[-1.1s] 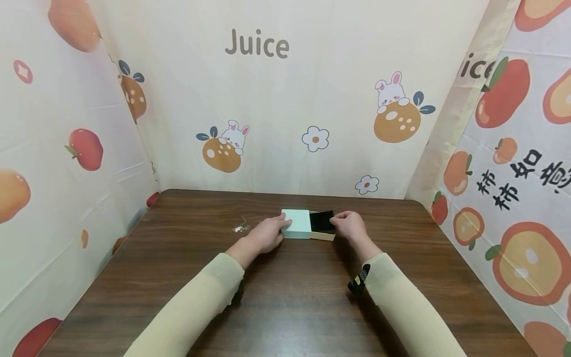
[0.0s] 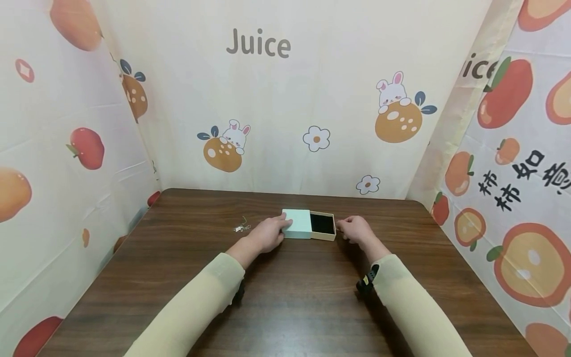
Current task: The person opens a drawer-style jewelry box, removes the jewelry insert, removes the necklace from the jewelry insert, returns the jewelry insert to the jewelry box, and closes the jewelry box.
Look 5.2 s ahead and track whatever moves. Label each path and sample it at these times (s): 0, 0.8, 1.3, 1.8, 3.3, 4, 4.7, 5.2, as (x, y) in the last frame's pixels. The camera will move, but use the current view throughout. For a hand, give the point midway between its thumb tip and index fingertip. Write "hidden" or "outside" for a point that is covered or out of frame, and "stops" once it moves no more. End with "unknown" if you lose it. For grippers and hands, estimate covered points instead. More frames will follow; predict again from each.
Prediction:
right hand: (339, 227) (337, 230) (336, 230) (334, 227) (330, 228) (329, 228) (321, 228) (319, 228)

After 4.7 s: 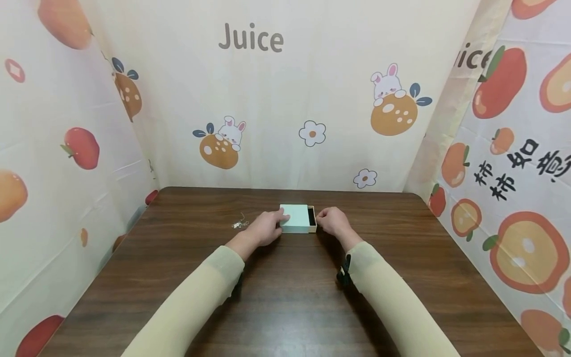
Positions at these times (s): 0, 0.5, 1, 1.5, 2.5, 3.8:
mint green drawer-style jewelry box: (296, 218) (296, 219) (296, 219) (295, 218) (295, 218) (283, 199)
left hand: (286, 223) (286, 223) (286, 223) (286, 223) (288, 225) (294, 213)

